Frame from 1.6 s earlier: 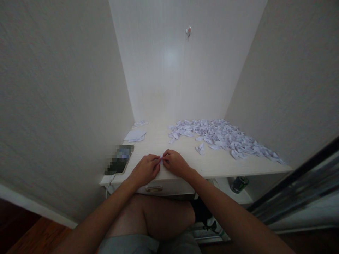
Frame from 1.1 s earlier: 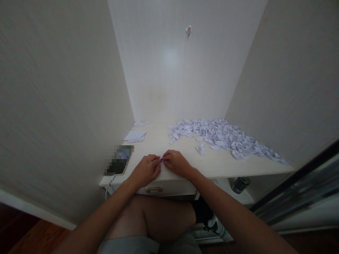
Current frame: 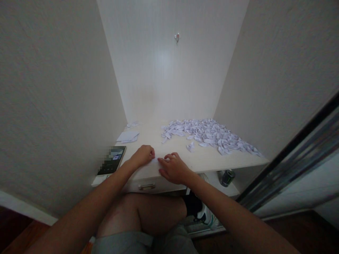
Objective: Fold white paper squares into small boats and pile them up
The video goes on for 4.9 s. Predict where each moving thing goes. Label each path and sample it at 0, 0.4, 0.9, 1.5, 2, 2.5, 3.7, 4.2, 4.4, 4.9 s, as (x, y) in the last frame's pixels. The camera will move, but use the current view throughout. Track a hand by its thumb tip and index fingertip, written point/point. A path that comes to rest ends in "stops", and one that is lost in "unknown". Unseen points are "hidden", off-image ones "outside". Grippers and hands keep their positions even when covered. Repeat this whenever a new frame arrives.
small folded white paper: (155, 161) (154, 162) (161, 151) (162, 151) (163, 152) stops
left hand: (153, 157)/(154, 158) (155, 160)/(153, 155) (165, 155)/(161, 152) (165, 155)/(160, 153) (164, 158)/(161, 156) (164, 158)/(162, 155) (163, 160)/(163, 157) (164, 159)/(163, 157) (165, 159)/(163, 156) (164, 156)/(160, 154)
right hand: (160, 170)/(159, 160) (162, 166)/(161, 155) (165, 149)/(162, 147) (163, 152)/(160, 145) (160, 153)/(158, 146) (161, 154)/(159, 150) (161, 153)/(159, 152) (161, 153)/(161, 151) (160, 153)/(163, 150) (166, 148)/(164, 152)

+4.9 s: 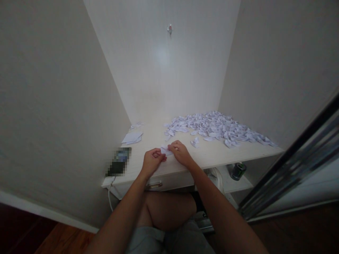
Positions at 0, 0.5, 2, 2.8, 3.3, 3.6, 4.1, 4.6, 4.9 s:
left hand: (167, 154)/(163, 153) (167, 154)/(164, 153) (166, 150)/(164, 152) (166, 154)/(162, 144) (167, 153)/(166, 153) (161, 148)/(162, 153) (166, 152)/(165, 151) (162, 150)/(160, 149) (161, 150)/(159, 148)
right hand: (169, 146)/(168, 150) (166, 151)/(166, 150) (167, 153)/(166, 150) (171, 150)/(172, 146) (166, 151)/(166, 152) (169, 149)/(170, 151) stops

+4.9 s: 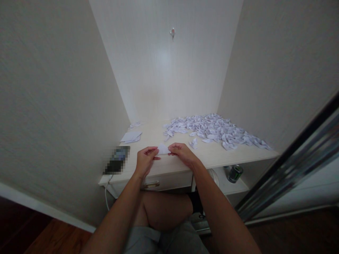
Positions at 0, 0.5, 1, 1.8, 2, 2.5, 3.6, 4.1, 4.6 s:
left hand: (160, 150)/(158, 148) (161, 150)/(160, 151) (161, 156)/(164, 153) (160, 154)/(160, 153) (160, 153)/(161, 153) (158, 153)/(160, 152) (158, 151)/(155, 148) (164, 153)/(160, 152) (156, 151)/(157, 151)
right hand: (168, 149)/(169, 150) (169, 150)/(169, 151) (168, 148)/(170, 148) (164, 154)/(165, 151) (164, 151)/(165, 153) (162, 152)/(163, 153) (163, 150)/(165, 151) (166, 152)/(167, 154) (167, 151)/(166, 152)

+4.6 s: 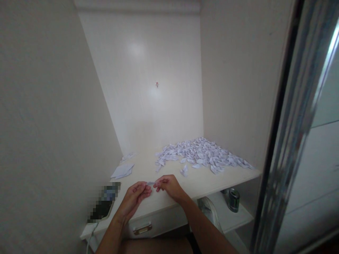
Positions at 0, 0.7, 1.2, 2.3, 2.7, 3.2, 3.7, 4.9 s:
small folded white paper: (150, 185) (153, 189) (153, 189) (152, 190) (155, 191) (157, 185) (156, 188) (153, 189)
left hand: (145, 184)/(147, 184) (151, 189)/(150, 187) (150, 188)/(151, 187) (150, 187)/(151, 188) (151, 186)/(150, 191) (153, 181)/(155, 186) (155, 182)/(156, 184) (154, 188)/(153, 186)
right hand: (155, 183)/(155, 184) (156, 185)/(156, 182) (156, 186)/(155, 185) (155, 187)/(154, 184) (156, 190)/(156, 185) (161, 184)/(160, 181) (160, 186)/(159, 185) (153, 188)/(155, 186)

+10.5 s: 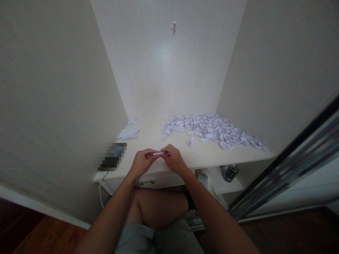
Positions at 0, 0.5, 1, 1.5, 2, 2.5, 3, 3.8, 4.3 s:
small folded white paper: (158, 154) (158, 156) (159, 157) (158, 166) (158, 169) (158, 175) (158, 179) (151, 171) (157, 177)
left hand: (161, 155)/(160, 153) (160, 155)/(159, 156) (160, 158)/(161, 154) (155, 165)/(155, 160) (155, 167)/(155, 164) (156, 176)/(156, 169) (159, 180)/(157, 177) (157, 172)/(153, 166) (159, 181)/(156, 175)
right hand: (160, 153)/(159, 154) (160, 154)/(159, 157) (161, 157)/(161, 157) (162, 166)/(159, 164) (163, 168)/(162, 171) (160, 175)/(159, 175) (158, 178)/(157, 180) (156, 179)/(151, 173) (160, 181)/(156, 181)

